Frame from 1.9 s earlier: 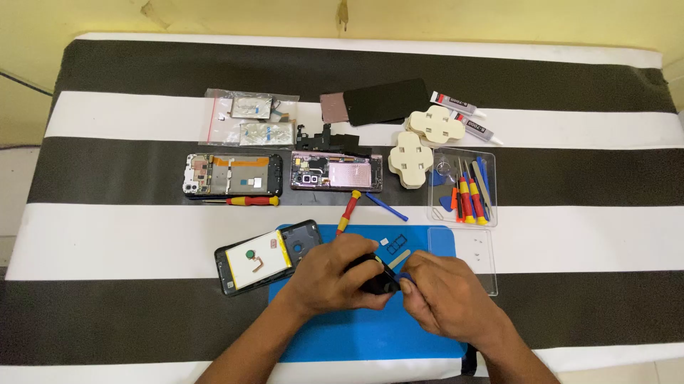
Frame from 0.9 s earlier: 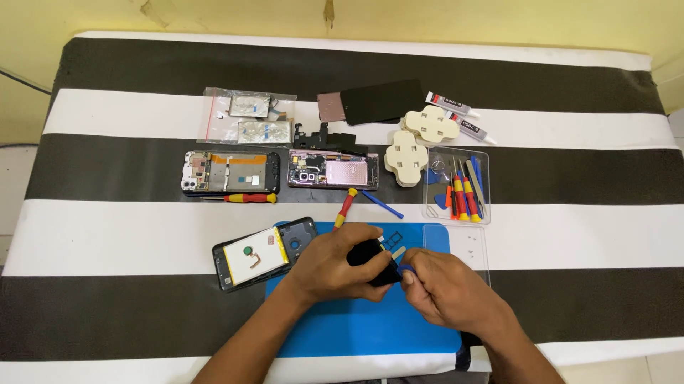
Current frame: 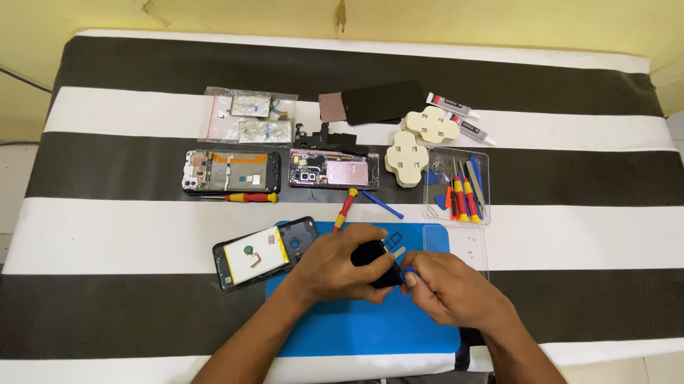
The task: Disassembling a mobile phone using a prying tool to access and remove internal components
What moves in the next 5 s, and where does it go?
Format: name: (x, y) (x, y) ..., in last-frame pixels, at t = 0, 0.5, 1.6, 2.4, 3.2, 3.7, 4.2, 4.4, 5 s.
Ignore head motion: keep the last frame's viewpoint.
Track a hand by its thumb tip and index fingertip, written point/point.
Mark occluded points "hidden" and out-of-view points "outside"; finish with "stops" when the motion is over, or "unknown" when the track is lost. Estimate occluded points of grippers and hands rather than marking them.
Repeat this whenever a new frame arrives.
left hand: (391, 281)/(389, 260) (393, 278)/(389, 257) (389, 282)/(388, 270) (391, 270)/(393, 267) (378, 267)/(376, 221) (378, 275)/(381, 224) (385, 279)/(385, 225) (388, 285)/(384, 226) (379, 273)/(382, 223)

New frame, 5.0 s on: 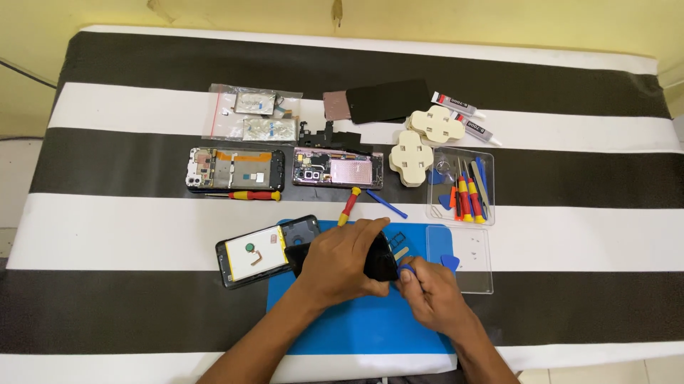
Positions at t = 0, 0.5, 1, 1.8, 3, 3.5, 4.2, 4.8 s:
black smartphone: (373, 259) (374, 260) (371, 253) (357, 246) (355, 263) (355, 266) (349, 259) (351, 260)
blue plastic prying pick: (405, 270) (406, 271) (410, 270) (397, 254) (395, 216) (392, 213) (387, 214) (389, 219)
left hand: (382, 272)/(387, 222) (390, 271)/(388, 221) (394, 270)/(392, 227) (386, 260)/(370, 209) (373, 207)/(372, 205) (373, 213)/(381, 210) (355, 208)/(351, 207) (356, 206)/(353, 210)
right hand: (401, 274)/(405, 287) (402, 274)/(411, 292) (408, 279)/(405, 287) (394, 260)/(399, 268) (394, 213)/(396, 240) (392, 213)/(392, 241) (389, 211)/(383, 237) (391, 217)/(384, 240)

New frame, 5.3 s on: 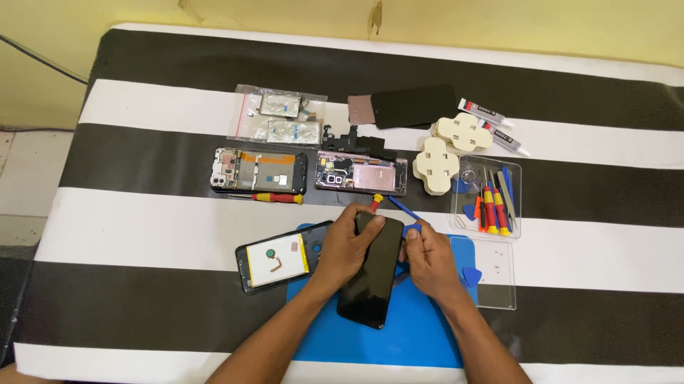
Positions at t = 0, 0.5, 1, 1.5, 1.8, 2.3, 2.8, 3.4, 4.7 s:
black smartphone: (371, 271) (371, 273) (370, 274) (369, 269) (374, 266) (382, 246) (383, 242) (378, 243) (374, 230)
blue plastic prying pick: (411, 229) (410, 235) (408, 239) (402, 245) (406, 237) (419, 225) (418, 225) (410, 233) (400, 238)
left hand: (380, 217)/(375, 218) (382, 219)/(375, 222) (382, 218)/(377, 221) (377, 213)/(373, 216) (374, 211)/(374, 209) (376, 214)/(385, 214) (375, 209)/(382, 215) (375, 206)/(383, 211) (366, 196)/(376, 194)
right hand: (413, 225)/(406, 252) (409, 232)/(406, 259) (404, 236)/(407, 264) (396, 248)/(403, 269) (408, 238)/(409, 264) (417, 224)/(416, 253) (418, 227)/(418, 256) (406, 231)/(409, 261) (398, 239)/(403, 268)

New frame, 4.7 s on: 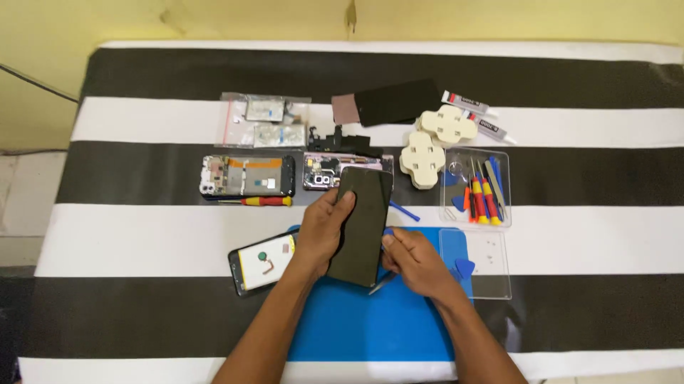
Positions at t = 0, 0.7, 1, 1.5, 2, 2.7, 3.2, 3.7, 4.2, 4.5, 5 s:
black smartphone: (360, 226) (352, 221) (350, 221) (348, 219) (348, 216) (346, 214) (345, 214) (346, 210) (336, 204) (339, 204) (327, 228)
blue plastic prying pick: (388, 233) (379, 241) (379, 241) (376, 245) (376, 247) (374, 249) (373, 251) (375, 248) (367, 262) (400, 250) (389, 289)
left hand: (350, 192)/(361, 190) (340, 190)/(352, 190) (339, 188)/(349, 196) (335, 188)/(347, 193) (334, 184)/(346, 184) (333, 181)/(343, 183) (332, 183)/(342, 184) (327, 187)/(334, 187) (319, 174)/(330, 176) (313, 173)/(331, 173) (310, 189)/(332, 190)
right hand: (386, 234)/(392, 263) (375, 247)/(386, 267) (375, 248)/(387, 267) (373, 251)/(387, 270) (374, 248)/(387, 275) (371, 249)/(386, 275) (372, 251)/(387, 277) (374, 246)/(389, 272) (366, 255)/(382, 283) (399, 245)/(404, 276) (390, 296)/(383, 285)

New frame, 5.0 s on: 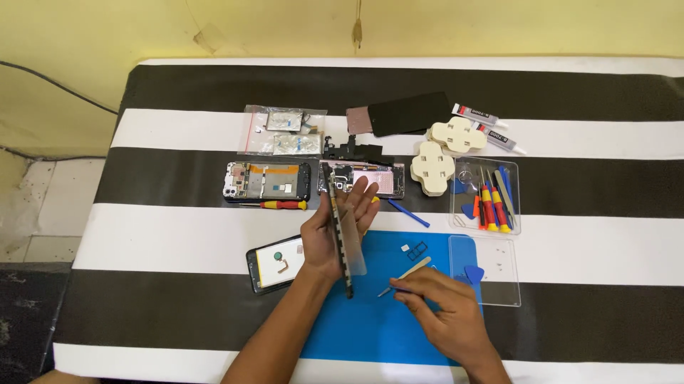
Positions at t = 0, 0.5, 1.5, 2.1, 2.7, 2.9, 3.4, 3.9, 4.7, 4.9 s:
black smartphone: (339, 229) (347, 219) (351, 223) (353, 218) stops
blue plastic prying pick: (397, 287) (401, 272) (396, 270) (397, 258) (394, 253) (392, 255) (388, 259) (389, 257) (385, 262) (385, 262)
left hand: (324, 193)/(344, 193) (323, 199)/(337, 175) (329, 202)/(344, 190) (325, 195)/(337, 182) (321, 196)/(329, 182) (321, 198)/(331, 185) (322, 193)/(331, 184) (329, 195)/(331, 183) (336, 194)/(337, 180) (337, 195)/(337, 181)
right hand: (397, 294)/(391, 284) (402, 278)/(400, 283) (395, 274)/(397, 279) (394, 262)/(403, 283) (393, 256)/(390, 274) (392, 258)/(387, 275) (391, 259)/(381, 270) (392, 257)/(386, 276) (386, 263)/(377, 277) (386, 262)/(378, 277)

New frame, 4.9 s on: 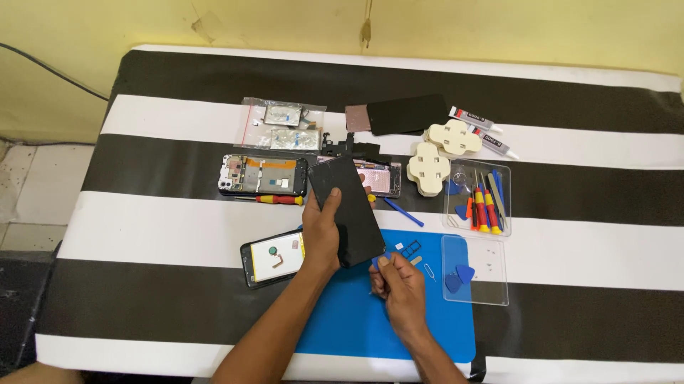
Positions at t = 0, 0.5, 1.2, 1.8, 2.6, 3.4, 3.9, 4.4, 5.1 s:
left hand: (336, 191)/(336, 177) (341, 187)/(346, 173) (332, 191)/(329, 175) (332, 196)/(330, 186) (331, 195)/(329, 186) (344, 200)/(342, 189) (349, 208)/(343, 195) (355, 209)/(351, 193) (355, 210)/(353, 194)
right hand: (381, 259)/(373, 273) (370, 267)/(369, 284) (377, 259)/(372, 277) (374, 259)/(374, 276) (373, 259)/(370, 278) (386, 259)/(391, 282) (382, 256)/(381, 279) (380, 262)/(382, 285) (379, 263)/(379, 287)

